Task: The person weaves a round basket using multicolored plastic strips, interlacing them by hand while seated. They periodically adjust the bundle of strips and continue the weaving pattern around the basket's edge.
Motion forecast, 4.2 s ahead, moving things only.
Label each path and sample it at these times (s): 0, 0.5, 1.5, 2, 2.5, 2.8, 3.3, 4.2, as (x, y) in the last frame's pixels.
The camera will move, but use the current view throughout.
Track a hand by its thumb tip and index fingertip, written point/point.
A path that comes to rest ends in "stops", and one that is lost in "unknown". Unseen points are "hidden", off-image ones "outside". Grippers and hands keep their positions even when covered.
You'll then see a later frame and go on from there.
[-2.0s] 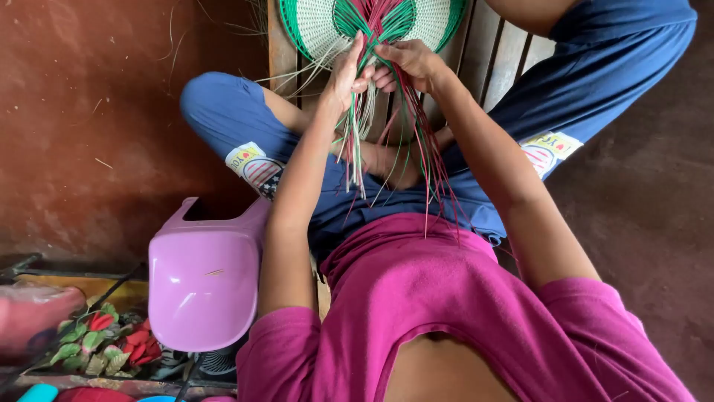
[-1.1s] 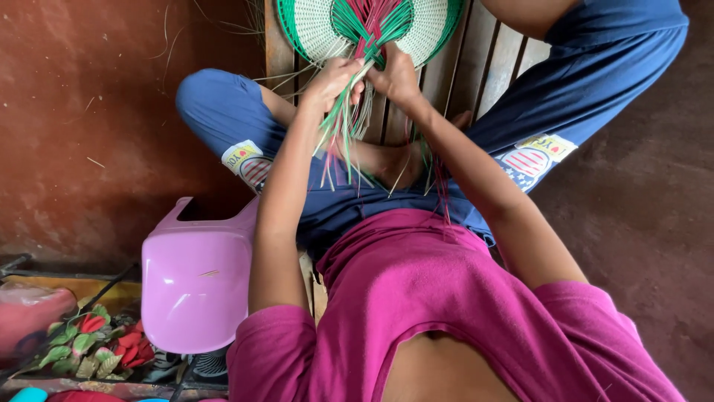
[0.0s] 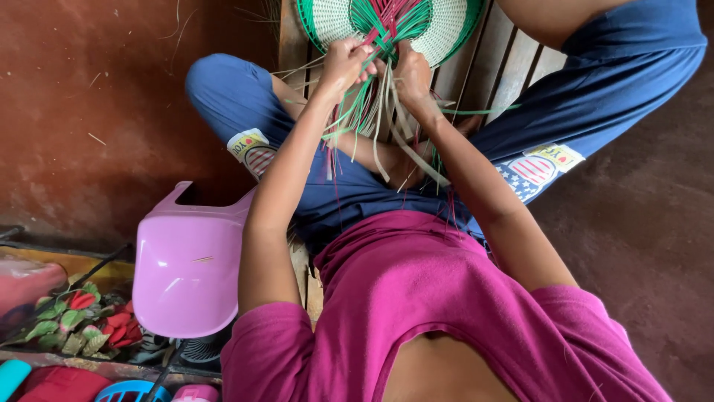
left hand: (370, 50)/(374, 56) (394, 78)/(395, 22) (373, 39)/(357, 52) (369, 45)/(356, 58) (360, 51)/(349, 62) (402, 102)/(403, 106) (385, 60)/(390, 47) (373, 53)/(377, 63)
right hand: (382, 58)/(398, 57) (383, 42)/(398, 63) (405, 35)/(392, 32) (381, 29)/(402, 48) (381, 41)/(395, 51) (373, 47)/(396, 52) (396, 71)/(388, 70) (394, 37)/(410, 60)

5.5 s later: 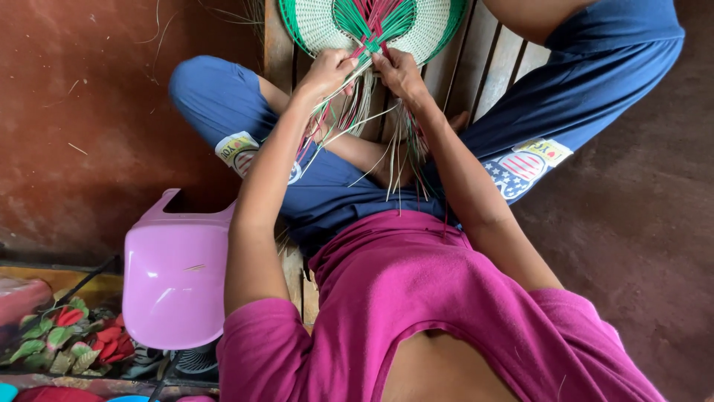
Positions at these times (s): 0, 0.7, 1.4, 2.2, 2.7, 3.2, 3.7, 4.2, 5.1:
left hand: (357, 61)/(350, 72) (360, 49)/(354, 61) (354, 61)/(356, 68) (367, 64)/(360, 55) (369, 58)/(367, 66) (368, 58)/(364, 70) (364, 62)/(356, 73) (367, 56)/(364, 63) (381, 51)/(357, 73)
right hand: (372, 54)/(383, 70) (383, 49)/(389, 67) (381, 51)/(387, 68) (379, 53)/(386, 69) (382, 63)/(385, 66) (367, 76)/(375, 68) (358, 57)/(363, 67) (382, 53)/(380, 53) (355, 26)/(358, 42)

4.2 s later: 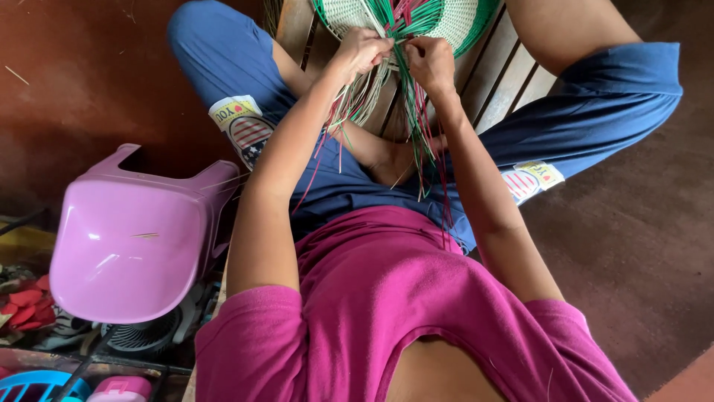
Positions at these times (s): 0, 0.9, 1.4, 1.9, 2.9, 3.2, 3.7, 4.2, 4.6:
left hand: (392, 46)/(387, 53) (404, 44)/(375, 62) (400, 39)/(382, 60) (406, 43)/(393, 67) (414, 50)/(385, 66) (408, 48)/(397, 65) (399, 60)/(392, 67) (389, 60)/(392, 60) (393, 61)/(388, 63)
right hand: (407, 46)/(404, 46) (400, 10)/(398, 28) (410, 64)/(424, 72) (485, 27)/(488, 46) (416, 58)/(423, 68) (398, 82)/(388, 84) (375, 85)/(375, 98) (395, 41)/(404, 54) (404, 70)/(398, 79)

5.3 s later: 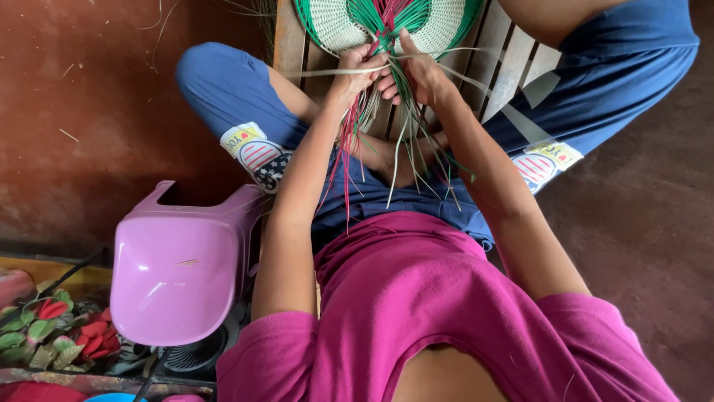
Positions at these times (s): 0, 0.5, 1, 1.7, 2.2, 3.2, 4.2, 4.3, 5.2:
round woven basket with loose colored strips: (388, 20) (388, 17) (387, 16) (386, 23) (387, 26) (388, 28) (392, 32) stops
left hand: (388, 56)/(381, 59) (379, 57)/(377, 68) (369, 67)/(371, 78) (371, 53)/(369, 61) (359, 57)/(359, 64) (356, 44)/(359, 58) (378, 57)/(373, 60) (369, 62)/(364, 69) (373, 48)/(367, 53)
right hand: (404, 28)/(379, 77) (383, 74)/(389, 68) (386, 58)/(392, 56) (368, 63)/(394, 52) (377, 60)/(394, 53) (377, 41)/(403, 61) (385, 62)/(382, 67) (385, 60)/(387, 69) (382, 59)/(387, 70)

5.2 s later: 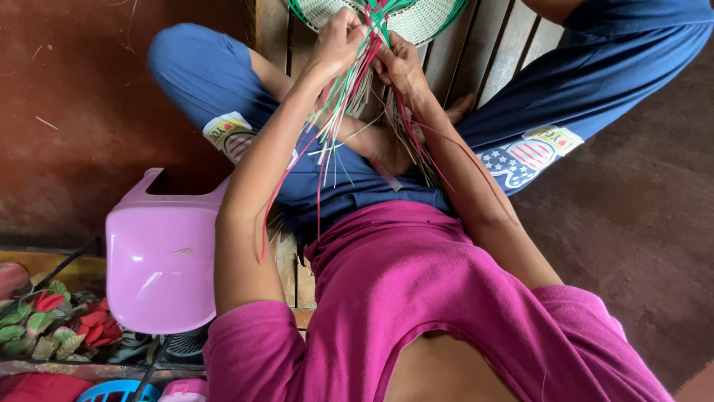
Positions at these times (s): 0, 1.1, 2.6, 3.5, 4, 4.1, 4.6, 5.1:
left hand: (362, 27)/(355, 33) (345, 58)/(363, 23) (371, 42)/(367, 53) (368, 33)/(363, 50) (365, 34)/(366, 54) (365, 31)/(365, 53) (373, 36)/(370, 53) (376, 33)/(368, 53)
right hand: (372, 41)/(377, 53) (382, 51)/(379, 26) (372, 57)/(376, 46) (362, 41)/(363, 20) (374, 37)/(380, 31) (376, 41)/(386, 42) (379, 85)/(390, 89) (401, 36)/(386, 33)

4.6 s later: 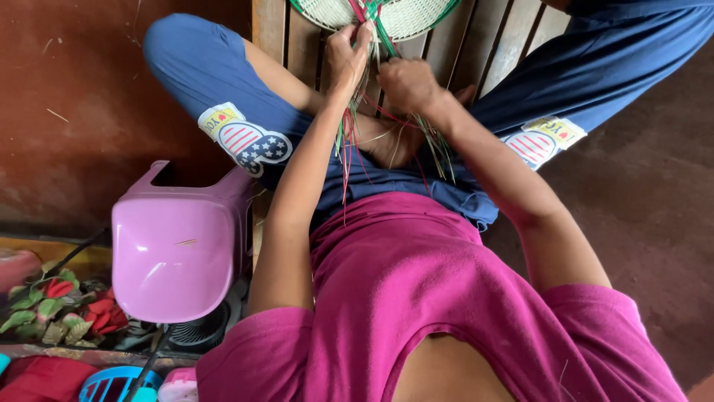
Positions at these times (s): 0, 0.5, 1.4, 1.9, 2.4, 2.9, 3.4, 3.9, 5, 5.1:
left hand: (368, 25)/(366, 43) (371, 22)/(364, 43) (369, 21)/(362, 45) (368, 18)/(364, 48) (368, 15)/(366, 46) (373, 19)/(360, 50) (377, 23)/(375, 42) (376, 39)/(368, 52) (370, 40)/(363, 47) (368, 38)/(361, 48)
right hand: (376, 77)/(387, 80) (398, 25)/(382, 22) (381, 31)/(387, 33) unknown

